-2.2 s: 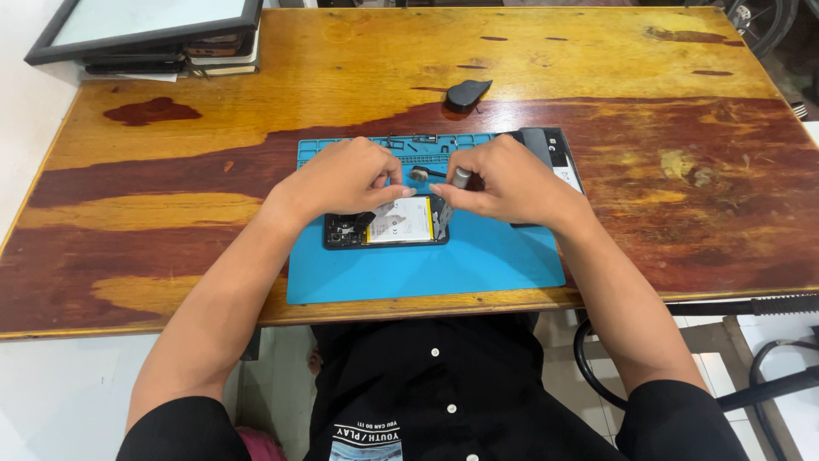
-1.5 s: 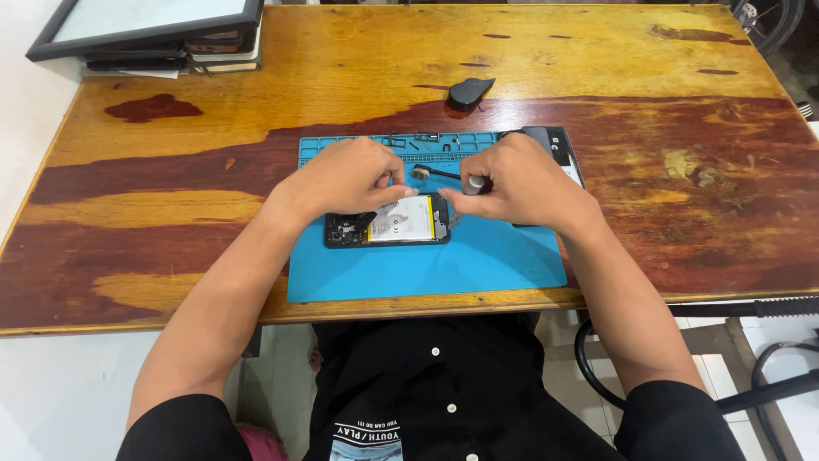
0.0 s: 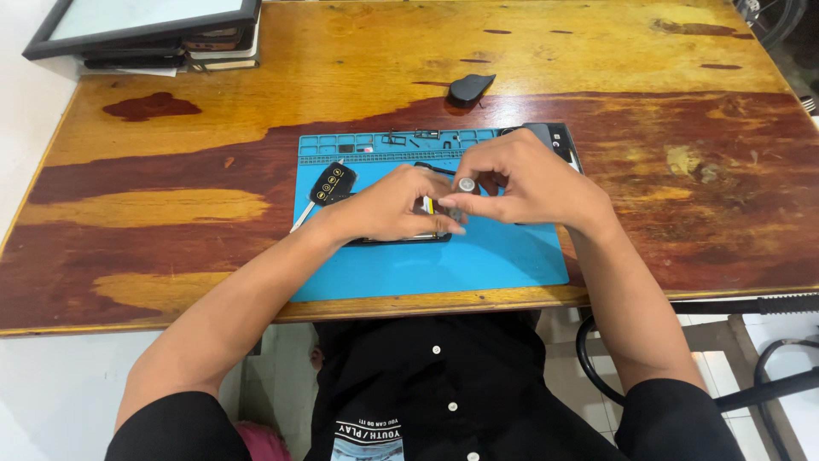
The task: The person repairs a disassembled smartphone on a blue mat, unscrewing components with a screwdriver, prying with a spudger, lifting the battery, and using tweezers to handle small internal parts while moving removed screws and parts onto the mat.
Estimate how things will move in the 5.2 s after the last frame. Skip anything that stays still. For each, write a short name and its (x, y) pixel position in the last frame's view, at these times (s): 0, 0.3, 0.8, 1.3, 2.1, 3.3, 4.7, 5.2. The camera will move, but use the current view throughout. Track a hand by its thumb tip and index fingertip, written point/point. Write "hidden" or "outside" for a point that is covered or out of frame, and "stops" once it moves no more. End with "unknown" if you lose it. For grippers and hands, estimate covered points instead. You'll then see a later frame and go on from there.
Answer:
left hand: (457, 236)/(458, 219) (462, 251)/(453, 216) (455, 246)/(445, 211) (430, 250)/(437, 220) (432, 241)/(437, 228) (404, 186)/(406, 179) (430, 244)/(429, 207) (431, 254)/(428, 218)

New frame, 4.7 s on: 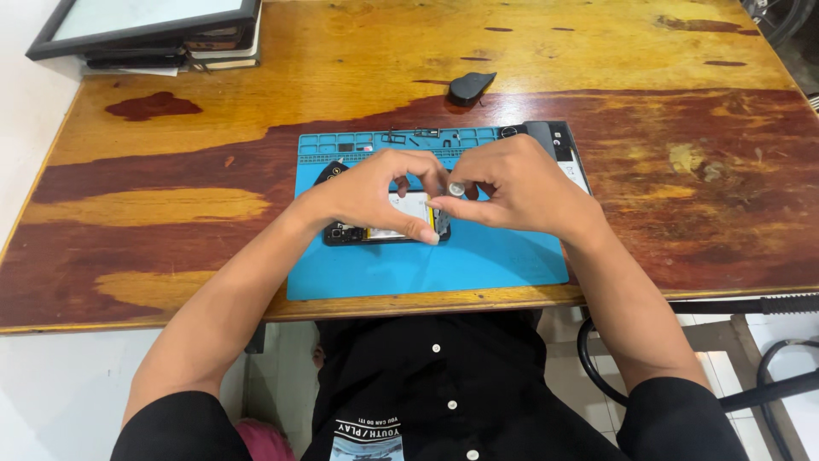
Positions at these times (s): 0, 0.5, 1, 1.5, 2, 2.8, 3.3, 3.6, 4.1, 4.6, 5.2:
opened black smartphone: (386, 220) (387, 221) (387, 221) (387, 224) (389, 219) (388, 217) (388, 217) (388, 217) (388, 217) (383, 226) (389, 113)
silver precision screwdriver: (450, 202) (452, 205) (453, 204) (463, 188) (464, 185) (475, 175) (474, 176) (475, 175) (473, 174) (477, 174) (491, 128)
left hand: (430, 242)/(430, 206) (432, 252)/(429, 217) (424, 249)/(407, 212) (430, 245)/(438, 238) (431, 244)/(435, 236) (424, 229)/(439, 213) (396, 182)/(402, 176) (403, 186)/(401, 179) (389, 248)/(390, 185) (405, 235)/(388, 200) (386, 112)/(380, 98)
right hand: (438, 205)/(455, 193) (443, 211)/(456, 194) (443, 211)/(460, 195) (452, 192)/(475, 181) (453, 187)/(477, 178) (461, 173)/(489, 164) (461, 173)/(489, 166) (457, 174)/(487, 163) (458, 175)/(485, 167) (463, 173)/(492, 165) (436, 161)/(468, 106)

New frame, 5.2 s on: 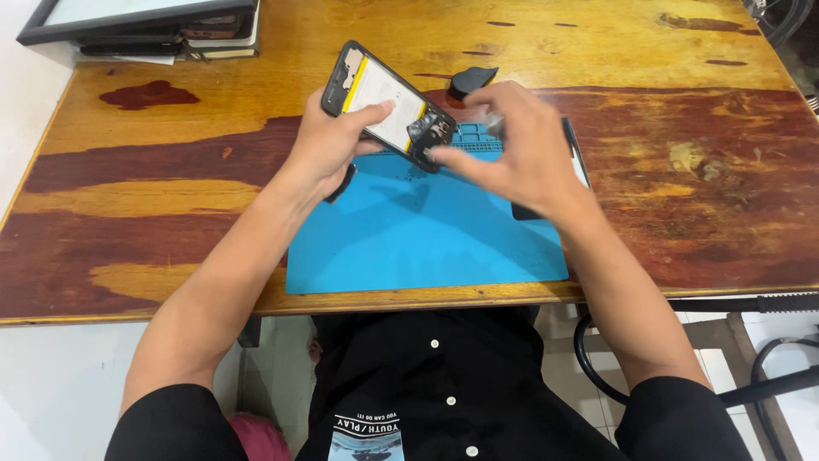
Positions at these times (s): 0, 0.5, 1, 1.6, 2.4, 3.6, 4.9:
opened black smartphone: (389, 106) (411, 183) (393, 227) (396, 235) stops
silver precision screwdriver: (493, 123) hidden hidden (508, 158) (454, 212) (494, 143) (359, 215)
black-handled cleaning brush: (445, 165) (445, 165) (445, 165) (465, 166) (396, 209) (444, 149) (445, 140)
left hand: (387, 105)/(380, 91) (388, 115)/(376, 136) (369, 227)/(362, 197) (391, 183)/(362, 179) (384, 165)/(357, 157) (381, 155)/(368, 143) (322, 250)/(325, 237)
right hand: (437, 156)/(470, 100) (442, 236)/(449, 176) (414, 277)/(425, 200) (500, 179)/(509, 169) (433, 221)/(406, 204) (479, 153)/(482, 143) (327, 205)/(356, 219)

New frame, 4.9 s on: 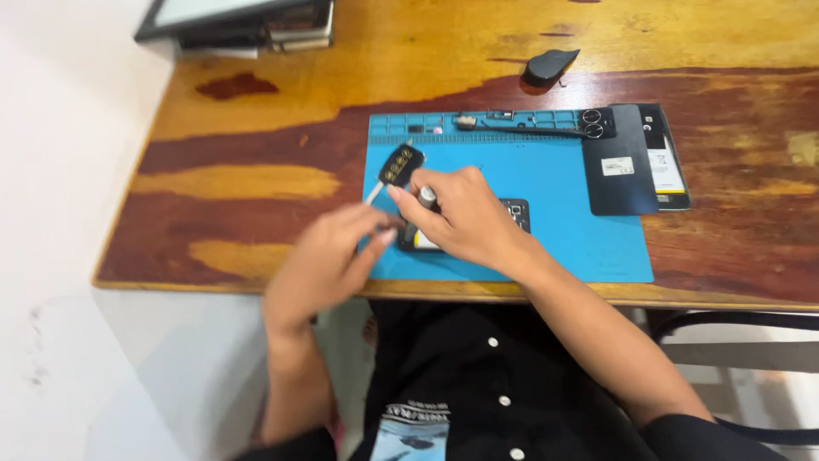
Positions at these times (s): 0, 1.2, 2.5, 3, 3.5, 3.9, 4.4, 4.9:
silver precision screwdriver: (424, 204) (398, 210) (397, 219) (405, 216) (400, 218) (517, 216) (570, 229) (568, 224)
left hand: (387, 237)/(390, 225) (378, 239)/(379, 228) (397, 251)/(384, 227) (366, 232)/(358, 256) (366, 229)/(364, 255) (383, 230)/(373, 251) (502, 271)/(489, 243) (501, 275)/(489, 239)
right hand: (394, 193)/(420, 208) (395, 222)/(389, 195) (382, 232)/(394, 206) (392, 225)/(401, 201) (390, 230)/(393, 204) (527, 213)/(526, 191) (584, 222)/(591, 202) (583, 218)/(590, 197)

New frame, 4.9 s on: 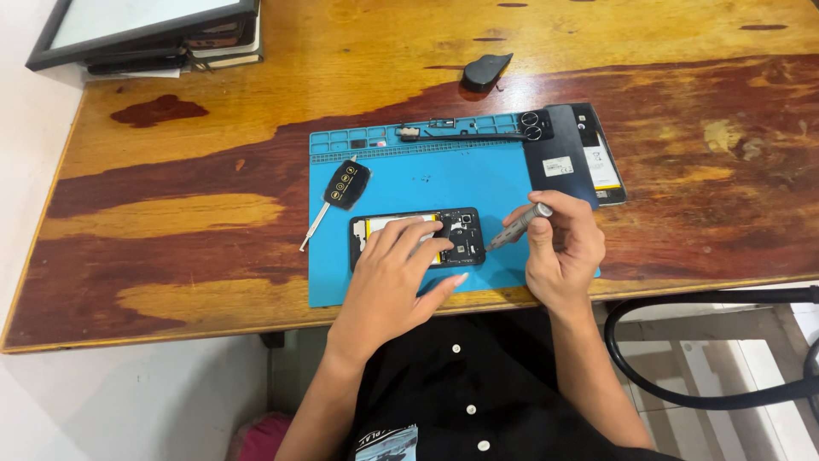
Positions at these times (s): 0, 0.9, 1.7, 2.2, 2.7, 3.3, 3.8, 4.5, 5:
silver precision screwdriver: (520, 224) (500, 230) (502, 244) (494, 237) (495, 239) (492, 238) (496, 230) stops
left hand: (461, 280)/(447, 246) (455, 283)/(442, 248) (457, 283)/(442, 247) (488, 261)/(466, 246) (467, 264)/(457, 253) (461, 270)/(432, 299) (463, 268)/(440, 293) (462, 264)/(452, 276) (464, 266)/(453, 278)
right hand: (533, 217)/(537, 196) (477, 230)/(510, 208) (508, 252)/(516, 227) (493, 237)/(504, 232) (491, 240)/(505, 234) (487, 240)/(501, 234) (491, 231)/(507, 226) stops

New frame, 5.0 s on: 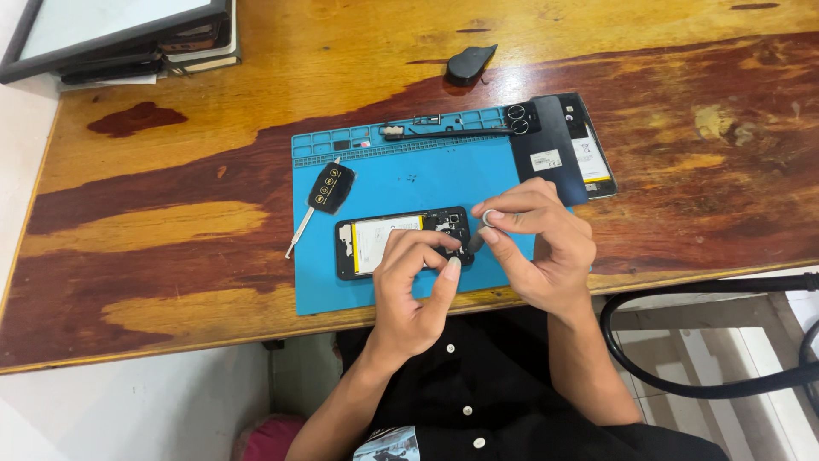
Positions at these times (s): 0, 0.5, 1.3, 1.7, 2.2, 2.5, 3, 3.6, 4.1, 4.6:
left hand: (455, 264)/(445, 277) (457, 264)/(446, 277) (458, 264)/(447, 277) (459, 264)/(448, 277) (458, 265)/(447, 276) (457, 265)/(446, 278) (458, 265)/(447, 278) (458, 266)/(447, 277) (459, 262)/(454, 255) (460, 263)/(458, 253)

